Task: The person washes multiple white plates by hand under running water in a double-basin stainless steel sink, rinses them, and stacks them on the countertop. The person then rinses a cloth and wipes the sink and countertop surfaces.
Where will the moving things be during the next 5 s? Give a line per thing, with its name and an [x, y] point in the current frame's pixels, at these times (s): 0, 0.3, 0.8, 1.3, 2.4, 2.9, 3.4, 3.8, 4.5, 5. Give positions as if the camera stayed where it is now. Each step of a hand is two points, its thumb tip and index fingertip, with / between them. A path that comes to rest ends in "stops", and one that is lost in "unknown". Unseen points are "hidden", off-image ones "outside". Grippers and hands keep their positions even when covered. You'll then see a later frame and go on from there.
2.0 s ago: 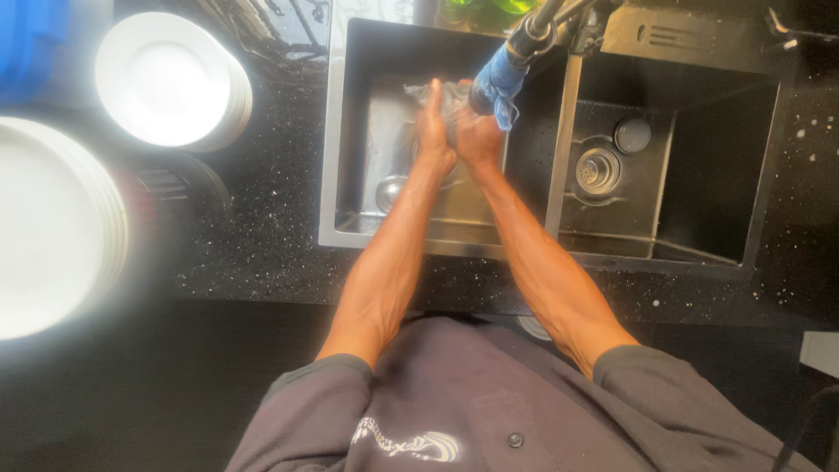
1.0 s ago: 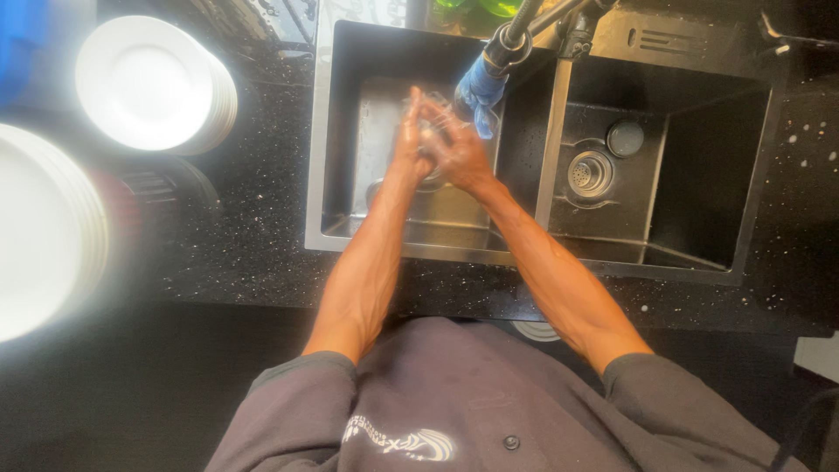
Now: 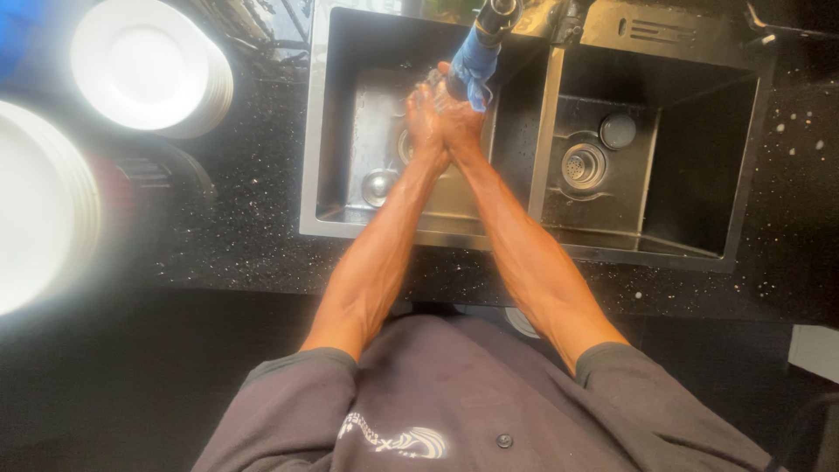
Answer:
grey cleaning cloth: [439, 87] [449, 107] [442, 103] [441, 91] [459, 161] [483, 159] [460, 165] [491, 194] [465, 146] [464, 151]
left hand: [426, 89]/[430, 85] [431, 92]/[441, 96] [417, 72]/[435, 71] [438, 71]/[461, 75] [466, 131]/[473, 128] [483, 154]/[495, 151] [465, 153]/[475, 152] [482, 169]/[513, 165] [471, 156]/[467, 135] [480, 175]/[473, 177]
right hand: [431, 89]/[443, 70] [451, 73]/[454, 62] [449, 80]/[461, 65] [432, 64]/[434, 63] [474, 145]/[483, 122] [526, 71]/[515, 76] unknown

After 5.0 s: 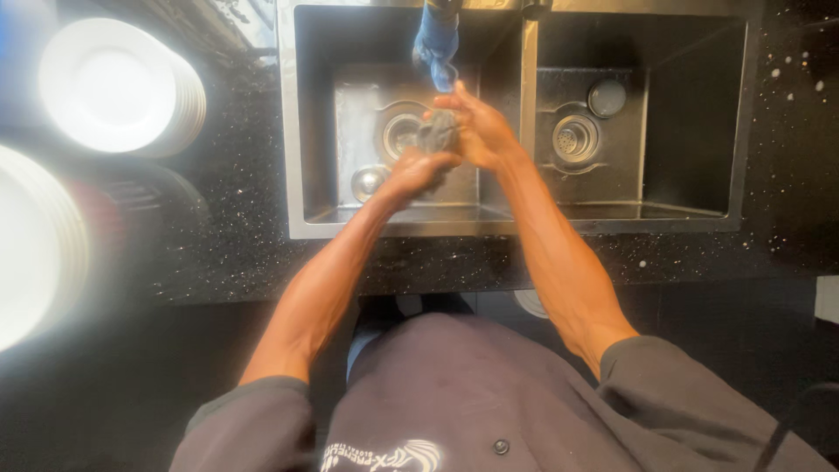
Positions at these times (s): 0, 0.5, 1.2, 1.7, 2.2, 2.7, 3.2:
grey cleaning cloth: [439, 136] [500, 219] [461, 137] [452, 131] [501, 146] [507, 171] [452, 141]
left hand: [459, 159]/[453, 162] [505, 184]/[533, 183] [479, 155]/[469, 160] [460, 151]/[443, 108] [499, 162]/[517, 173] [524, 176]/[523, 171] [472, 148]/[460, 139]
right hand: [462, 86]/[443, 99] [564, 113]/[536, 137] [471, 78]/[456, 81] [479, 81]/[469, 87] [534, 89]/[465, 107] [522, 74]/[493, 92] [467, 85]/[453, 97]

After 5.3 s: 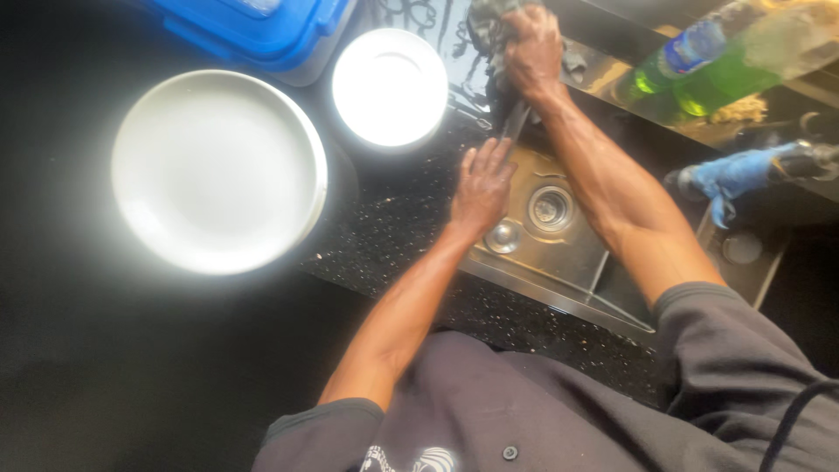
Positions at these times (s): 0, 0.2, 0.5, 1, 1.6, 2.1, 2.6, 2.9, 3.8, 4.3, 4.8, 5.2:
grey cleaning cloth: [496, 29] outside outside [464, 8] [511, 47] [498, 72] [486, 95] [479, 108] [409, 246] [384, 236] [537, 338] [670, 380]
left hand: [508, 182]/[515, 165] [511, 178]/[511, 166] [514, 172]/[510, 164] [510, 175]/[509, 168] [520, 184]/[517, 154] [527, 176]/[522, 149] [525, 180]/[517, 157] [523, 193]/[506, 162] [400, 282]/[394, 269] [335, 284]/[325, 270] [494, 337]/[490, 311] [585, 387]/[589, 367]
right hand: [511, 37]/[504, 17] outside outside [482, 57]/[440, 41] [526, 35]/[535, 13] unknown

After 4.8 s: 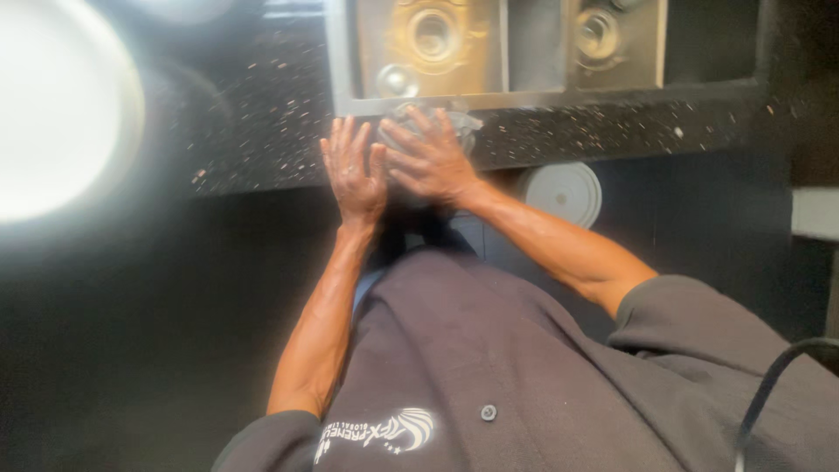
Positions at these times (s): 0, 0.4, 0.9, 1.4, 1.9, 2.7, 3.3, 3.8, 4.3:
grey cleaning cloth: [430, 131] [578, 103] [583, 141] [741, 120] [770, 106] [809, 46] outside outside [772, 109]
left hand: [382, 149]/[367, 127] [500, 154]/[495, 133] [564, 124]/[558, 104] [677, 156]/[679, 137] [746, 122]/[752, 102] [762, 116]/[759, 97] [743, 100]/[739, 84] [750, 98]/[745, 86] [696, 98]/[691, 90]
right hand: [395, 172]/[382, 148] [571, 117]/[560, 92] [562, 148]/[566, 123] [747, 124]/[754, 105] [755, 128]/[791, 103] [780, 52]/[832, 28] outside [818, 6]/outside [750, 122]/[750, 104]

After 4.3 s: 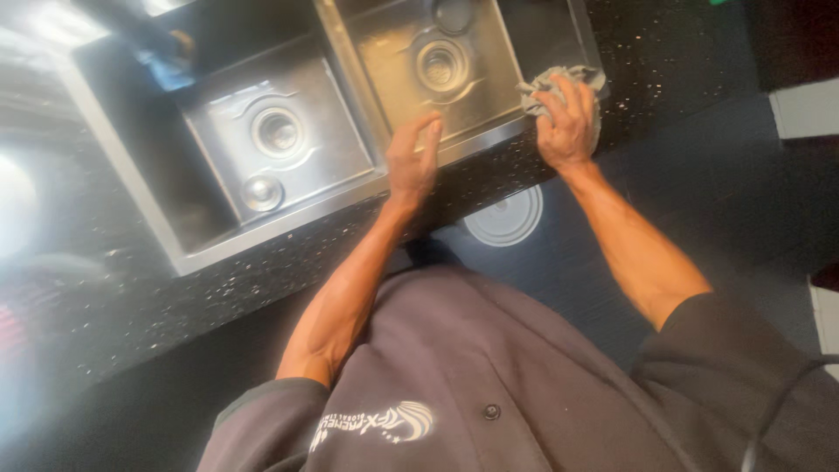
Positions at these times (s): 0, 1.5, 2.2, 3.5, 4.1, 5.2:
grey cleaning cloth: [561, 94] [268, 94] [264, 80] [286, 94] [305, 83] [282, 89]
left hand: [437, 124]/[434, 114] [233, 84]/[229, 63] [250, 72]/[263, 65] [299, 77]/[305, 85] [328, 93]/[326, 104] [283, 89]/[307, 90]
right hand: [544, 114]/[536, 95] [273, 67]/[265, 33] [299, 73]/[285, 77] [240, 48]/[231, 59] [270, 39]/[262, 37] [287, 29]/[251, 46]

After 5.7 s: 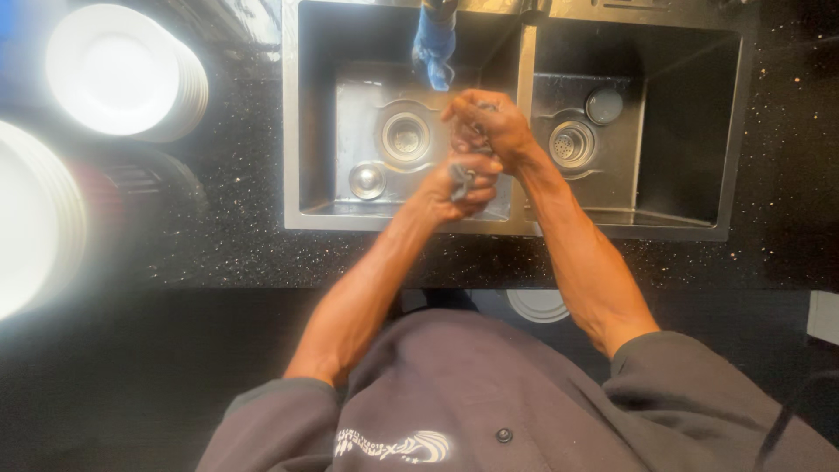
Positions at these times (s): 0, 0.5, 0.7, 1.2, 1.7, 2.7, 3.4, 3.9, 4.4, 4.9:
grey cleaning cloth: [468, 160] [444, 125] [437, 122] [428, 127] [434, 129] [428, 130] [396, 111] [410, 104] outside outside
left hand: [498, 166]/[492, 159] [458, 135]/[449, 129] [451, 134]/[438, 117] [439, 134]/[422, 115] [458, 137]/[459, 153] [428, 139]/[417, 123] [429, 149]/[385, 113] [397, 148]/[398, 114] [262, 116]/[254, 98] [248, 93]/[235, 77]
right hand: [458, 105]/[451, 116] [430, 78]/[424, 80] [429, 81]/[420, 76] [443, 81]/[439, 82] [439, 83]/[413, 108] [428, 63]/[424, 99] [606, 76]/[582, 71] [410, 90]/[419, 50] outside outside

